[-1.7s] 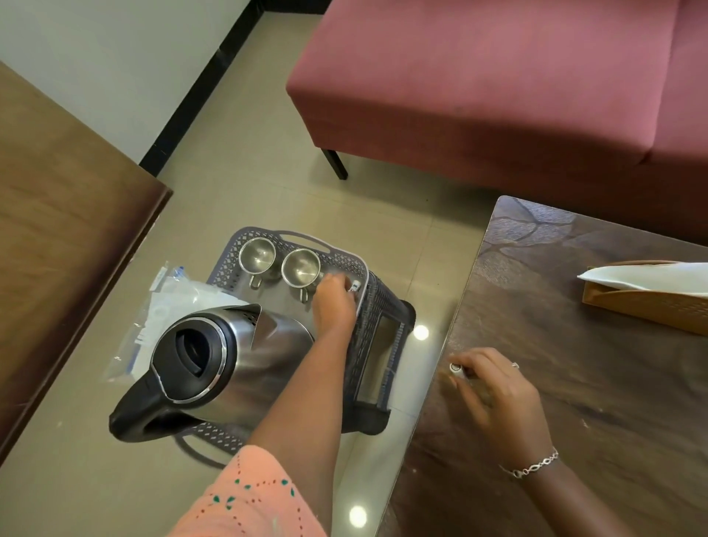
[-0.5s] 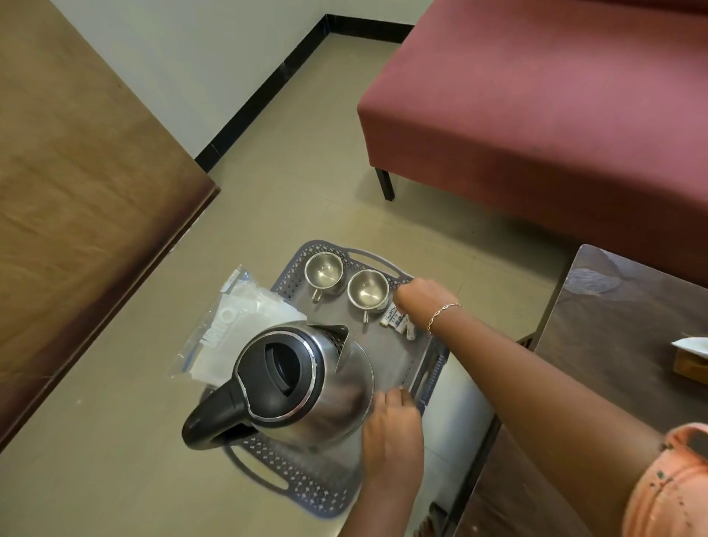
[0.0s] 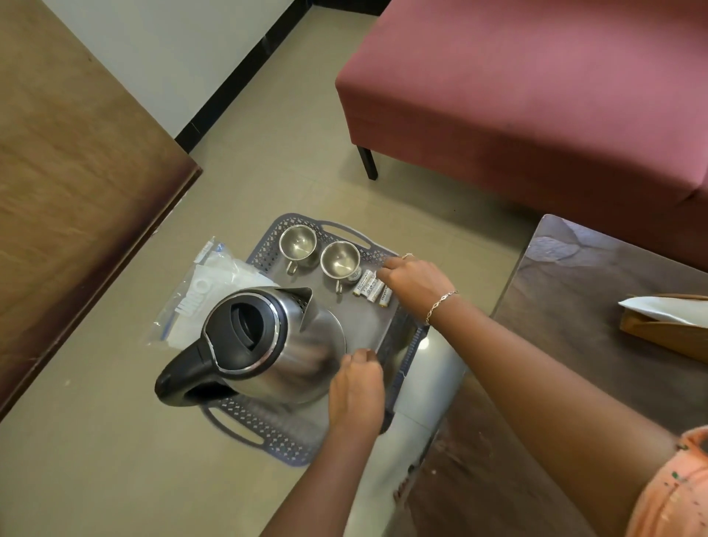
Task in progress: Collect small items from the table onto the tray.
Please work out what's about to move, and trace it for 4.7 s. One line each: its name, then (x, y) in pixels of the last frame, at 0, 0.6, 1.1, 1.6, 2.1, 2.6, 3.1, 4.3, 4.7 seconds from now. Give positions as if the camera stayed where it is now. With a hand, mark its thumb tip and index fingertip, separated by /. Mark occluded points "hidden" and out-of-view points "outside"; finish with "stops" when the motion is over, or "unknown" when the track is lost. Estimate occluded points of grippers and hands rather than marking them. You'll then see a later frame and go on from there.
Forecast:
straight orange bag clip: hidden outside outside outside outside outside outside (346, 280) (343, 286)
curved orange bag clip: hidden hidden outside outside outside outside outside (500, 358) (499, 348)
left hand: (361, 368)/(367, 352) (554, 469)/(538, 412) outside outside outside outside outside (354, 295)/(353, 295) (354, 298)/(352, 298)
right hand: (404, 280)/(392, 277) (664, 495)/(666, 470) outside outside outside outside outside (515, 367)/(501, 360) (515, 355)/(502, 349)

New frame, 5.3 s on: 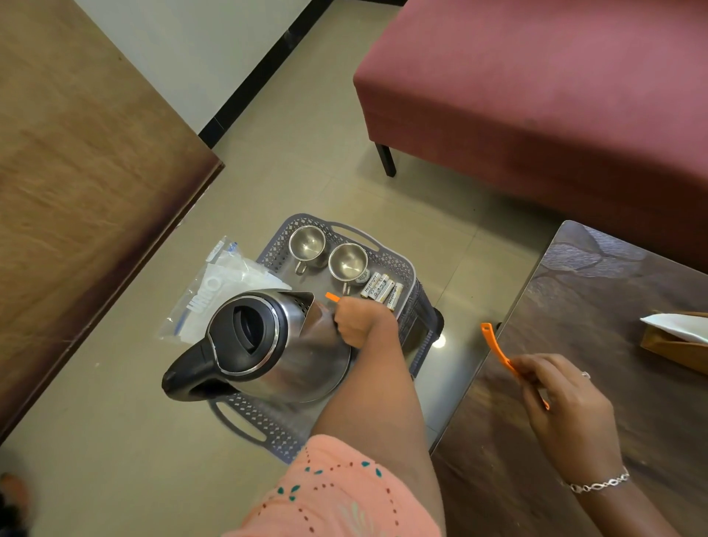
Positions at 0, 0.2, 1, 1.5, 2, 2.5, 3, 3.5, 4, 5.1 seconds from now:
straight orange bag clip: (337, 300) (340, 306) (342, 326) stops
curved orange bag clip: (510, 365) (508, 364) (340, 298) (345, 313) (350, 309) (345, 319) stops
left hand: (356, 307)/(354, 308) (358, 313)/(353, 311) (286, 373)/(281, 369) (216, 388)/(182, 348) (199, 399)/(187, 362) (193, 404)/(178, 369) (255, 393)/(216, 362) outside outside outside
right hand: (525, 375)/(515, 365) (524, 373)/(512, 363) (370, 306)/(356, 307) (358, 314)/(353, 320) (368, 305)/(362, 310) (367, 317)/(361, 321) (417, 325)/(405, 316) outside outside outside

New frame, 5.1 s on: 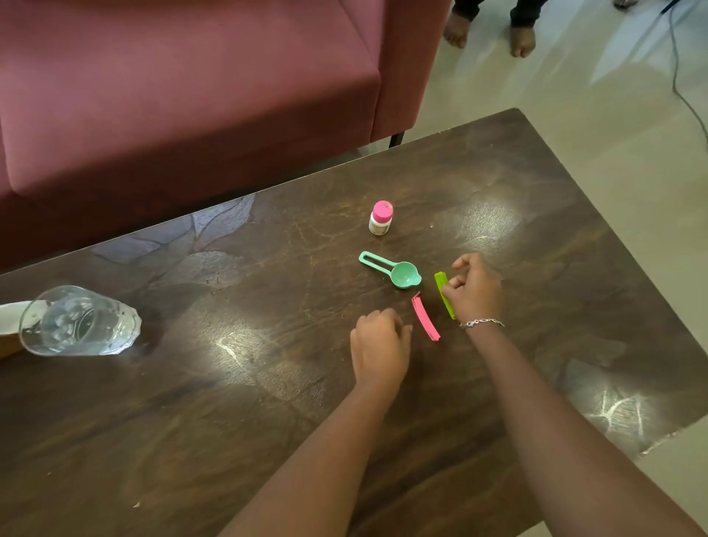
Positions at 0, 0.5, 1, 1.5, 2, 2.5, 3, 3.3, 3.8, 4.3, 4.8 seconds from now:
pink bag clip: (426, 318) (421, 306) (275, 385) outside outside outside outside outside outside stops
lime green bag clip: (446, 295) (474, 313) (344, 347) outside outside outside outside outside outside outside outside
left hand: (409, 317)/(401, 322) (418, 312)/(411, 316) (273, 385)/(260, 405) outside outside outside outside outside outside outside outside
right hand: (450, 284)/(457, 268) (474, 302)/(486, 286) (347, 333)/(352, 317) (42, 461)/(6, 450) outside outside outside outside outside outside outside

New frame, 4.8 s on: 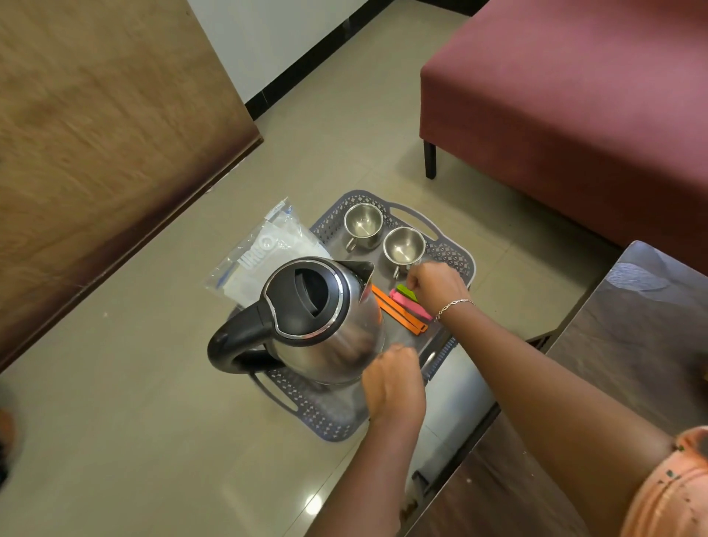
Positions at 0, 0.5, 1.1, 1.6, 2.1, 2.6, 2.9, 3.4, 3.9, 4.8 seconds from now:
mint green measuring scoop: outside outside outside outside outside hidden hidden hidden outside (599, 400)
small white bottle with pink cap: outside outside outside outside outside outside outside outside outside (386, 216)
left hand: (392, 361)/(404, 356) (417, 362)/(405, 360) outside outside outside outside outside outside outside (379, 224)/(385, 200)
right hand: (424, 285)/(415, 287) (634, 394)/(623, 392) outside outside outside unknown

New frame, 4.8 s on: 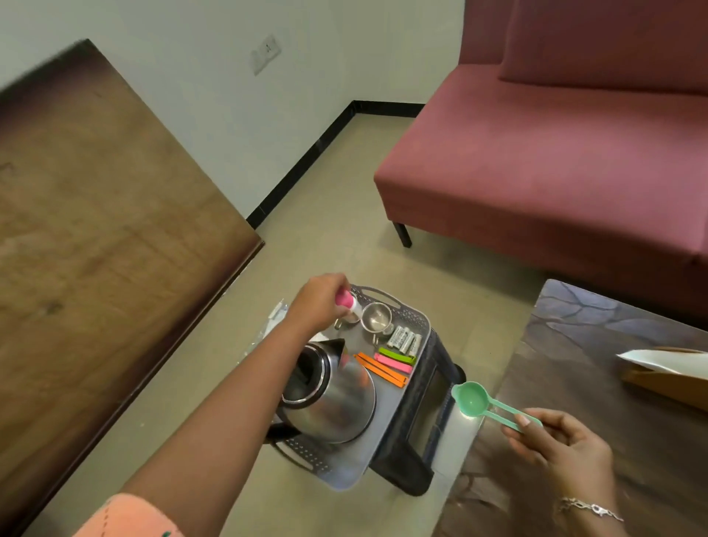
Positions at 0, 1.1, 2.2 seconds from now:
mint green measuring scoop: (490, 406) (413, 374) (378, 393)
small white bottle with pink cap: (348, 304) (346, 338) (335, 333)
left hand: (343, 312)/(345, 294) (325, 335)/(336, 330) (347, 296)/(339, 289)
right hand: (514, 423)/(515, 420) (442, 398)/(451, 398) (374, 418)/(377, 433)

